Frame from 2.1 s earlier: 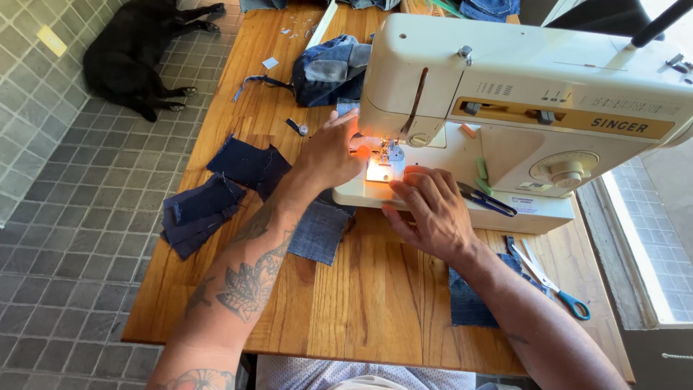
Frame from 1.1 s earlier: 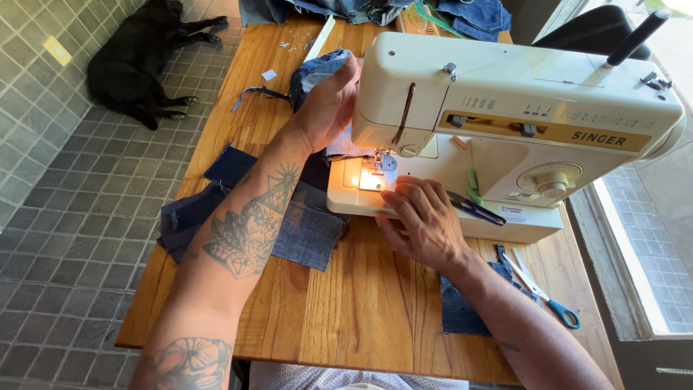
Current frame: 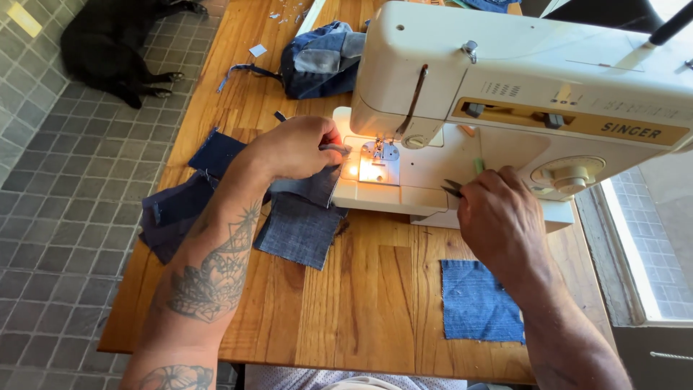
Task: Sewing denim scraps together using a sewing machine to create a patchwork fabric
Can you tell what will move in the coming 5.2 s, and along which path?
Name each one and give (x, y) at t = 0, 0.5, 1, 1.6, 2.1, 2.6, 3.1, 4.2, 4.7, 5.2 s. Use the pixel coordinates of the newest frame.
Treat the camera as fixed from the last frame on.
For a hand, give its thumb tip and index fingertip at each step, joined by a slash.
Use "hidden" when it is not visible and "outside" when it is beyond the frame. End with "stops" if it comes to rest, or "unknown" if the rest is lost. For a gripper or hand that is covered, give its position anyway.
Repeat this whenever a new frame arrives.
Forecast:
denim patchwork strip: (305, 199) (305, 203) (305, 205) (305, 205) (304, 207) (368, 250) (397, 286) (326, 314) (298, 318) (314, 299)
black thread snips: (455, 190) (414, 197) (374, 165) (372, 172) (387, 174) (439, 185) stops
left hand: (339, 158)/(336, 154) (346, 154)/(343, 155) (344, 152)/(347, 161) (346, 156)/(346, 165) (350, 163)/(345, 166) (419, 243)/(424, 230) (377, 298)/(383, 265) (272, 324)/(269, 307) (184, 321)/(192, 295) (163, 258)/(162, 279)
right hand: (465, 198)/(468, 197) (409, 201)/(406, 198) (377, 171)/(380, 181) (362, 171)/(374, 173) (379, 177)/(387, 164) (391, 274)/(429, 177) (433, 286)/(458, 244) (478, 290)/(475, 295) (450, 309)/(456, 313) (457, 305)/(464, 309)

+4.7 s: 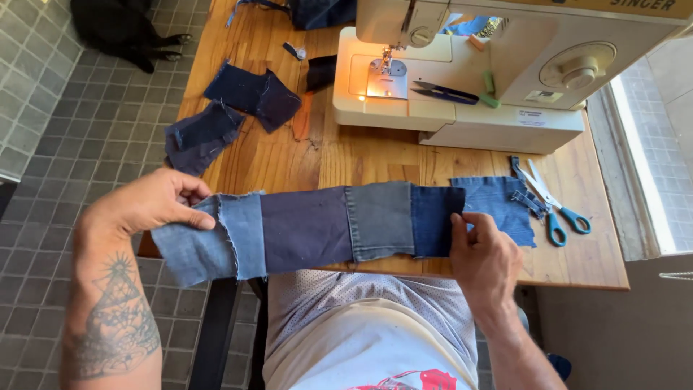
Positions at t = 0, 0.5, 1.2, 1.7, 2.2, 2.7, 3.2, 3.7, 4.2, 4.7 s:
denim patchwork strip: (314, 227) (327, 211) (304, 209) (284, 207) (282, 209) (292, 208) stops
narrow blue denim piece: (201, 129) (201, 129) (201, 129) (201, 129) (201, 129) (227, 119) (286, 120) (281, 118) (272, 130) (272, 130)
purple fabric square: (187, 151) (187, 151) (187, 151) (187, 151) (187, 151) (211, 143) (235, 135) (257, 127) (241, 106) (259, 98)
dark purple fabric rectangle: (196, 163) (196, 163) (196, 163) (196, 163) (196, 163) (221, 145) (292, 135) (273, 145) stops
navy and purple joined patches: (250, 93) (250, 93) (250, 93) (250, 93) (250, 93) (250, 93) (299, 91) stops
left hand: (211, 229)/(217, 210) (188, 170)/(189, 192) (180, 166)/(170, 175) (169, 163)/(158, 179) (178, 167)/(160, 171) (228, 136)/(217, 113) (284, 139)/(282, 126) (259, 107)/(261, 112) (184, 64)/(247, 77) (244, 70)/(251, 76)
right hand: (457, 218)/(464, 222) (465, 216)/(472, 221) (438, 216)/(451, 215) (408, 230)/(414, 190) (413, 232)/(416, 196) (454, 220)/(454, 199) (451, 218)/(447, 205) (458, 225)/(448, 214) stops

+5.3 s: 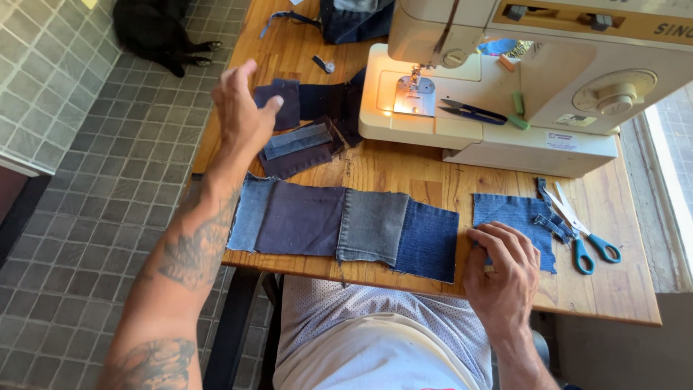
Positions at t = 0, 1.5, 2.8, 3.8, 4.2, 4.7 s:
denim patchwork strip: (314, 221) (314, 221) (310, 214) (307, 217) (306, 207) (306, 207)
narrow blue denim piece: (297, 140) (469, 242) (467, 247) (465, 240) (448, 250) (425, 248)
left hand: (278, 98)/(253, 63) (451, 227)/(445, 237) (440, 284)/(456, 217) (437, 250)/(444, 236) (461, 232)/(457, 225) (443, 227)/(448, 218)
right hand: (478, 245)/(467, 235) (469, 277)/(456, 266) (472, 280)/(452, 261) (447, 252)/(470, 232) (466, 250)/(482, 216) (434, 270)/(457, 245)

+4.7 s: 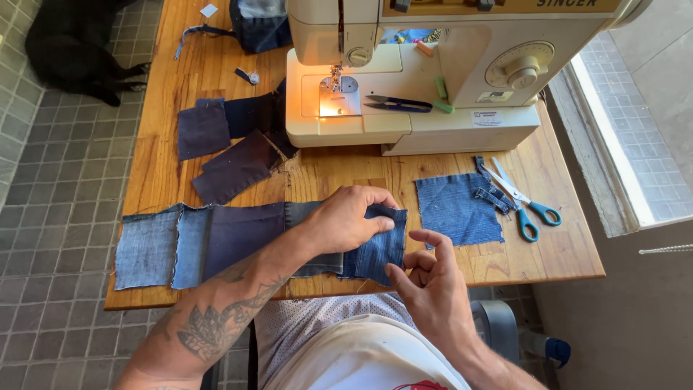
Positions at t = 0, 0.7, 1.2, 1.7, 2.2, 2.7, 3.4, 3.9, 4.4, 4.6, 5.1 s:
denim patchwork strip: (249, 231) (249, 231) (249, 231) (249, 231) (249, 231) (251, 227) (245, 225) (223, 213) (250, 202) (250, 189) (250, 185)
narrow blue denim piece: (381, 247) (380, 242) (381, 241) (381, 241) (382, 243) (379, 235) (370, 227) (345, 197) (324, 138) stops
left hand: (392, 224)/(397, 213) (394, 213)/(390, 207) (397, 208)/(391, 203) (395, 209)/(390, 204) (395, 215)/(388, 200) (394, 203)/(387, 198) (382, 199)/(377, 186) (349, 163)/(331, 156) (331, 101)/(319, 91) (333, 102)/(313, 82) (335, 94)/(325, 97)
right hand: (391, 268)/(409, 239) (392, 266)/(415, 258) (391, 266)/(416, 267) (390, 266)/(415, 269) (391, 266)/(411, 259) (388, 260)/(391, 243) (385, 254)/(384, 240) (365, 230)/(387, 218) (337, 160)/(340, 110) (334, 158)/(339, 104) (317, 148)/(335, 102)

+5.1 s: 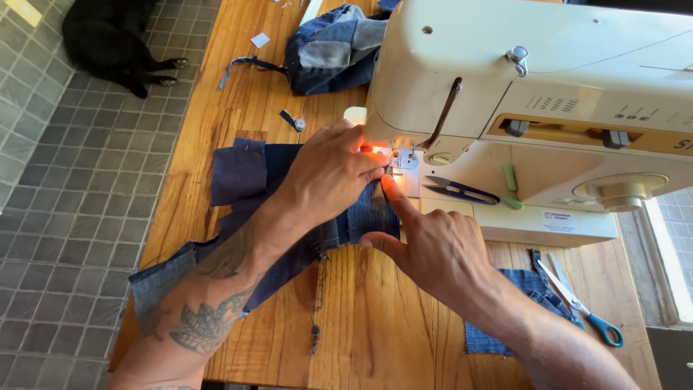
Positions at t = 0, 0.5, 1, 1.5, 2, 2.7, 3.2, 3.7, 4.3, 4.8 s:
denim patchwork strip: (284, 263) (286, 265) (249, 222) (252, 224) (248, 223) (248, 217) stops
narrow blue denim piece: (372, 213) (375, 214) (383, 214) (381, 210) (381, 215) (387, 202) stops
left hand: (390, 172)/(376, 169) (385, 163)/(363, 168) (383, 178)/(368, 165) (373, 202)/(381, 174) (378, 207)/(388, 178) (380, 199)/(394, 175) (374, 200)/(384, 178) stops
right hand: (365, 235)/(387, 179) (365, 230)/(390, 176) (367, 234)/(393, 176) (421, 242)/(414, 206) (394, 230)/(391, 216) (478, 137)/(474, 133) (483, 153)/(482, 151) (480, 170)/(480, 169) (471, 179)/(472, 180) (464, 160)/(466, 164)

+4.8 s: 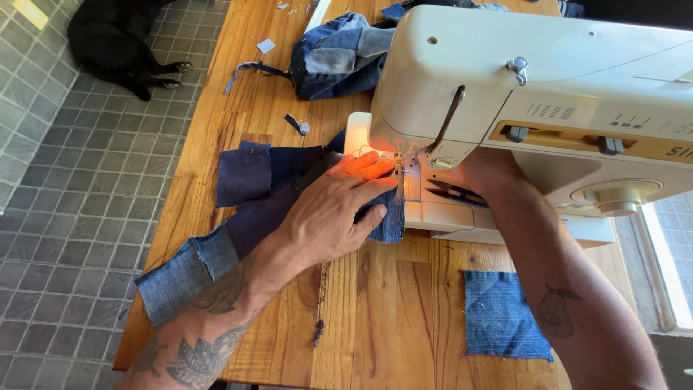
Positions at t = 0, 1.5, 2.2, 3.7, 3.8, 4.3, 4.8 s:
narrow blue denim piece: (390, 210) (388, 193) (389, 193) (386, 206) (385, 206) (384, 205) (380, 197)
left hand: (380, 210)/(390, 185) (397, 233)/(395, 226) (398, 237)/(401, 230) (385, 211)/(388, 185) (385, 211)/(388, 186) (388, 211)/(388, 184) (388, 204)/(387, 178)
right hand: (469, 169)/(471, 173) (409, 242)/(409, 239) (416, 250)/(409, 245) (420, 259)/(407, 250) (418, 259)/(408, 251) (414, 253)/(405, 247) (410, 241)/(403, 236)

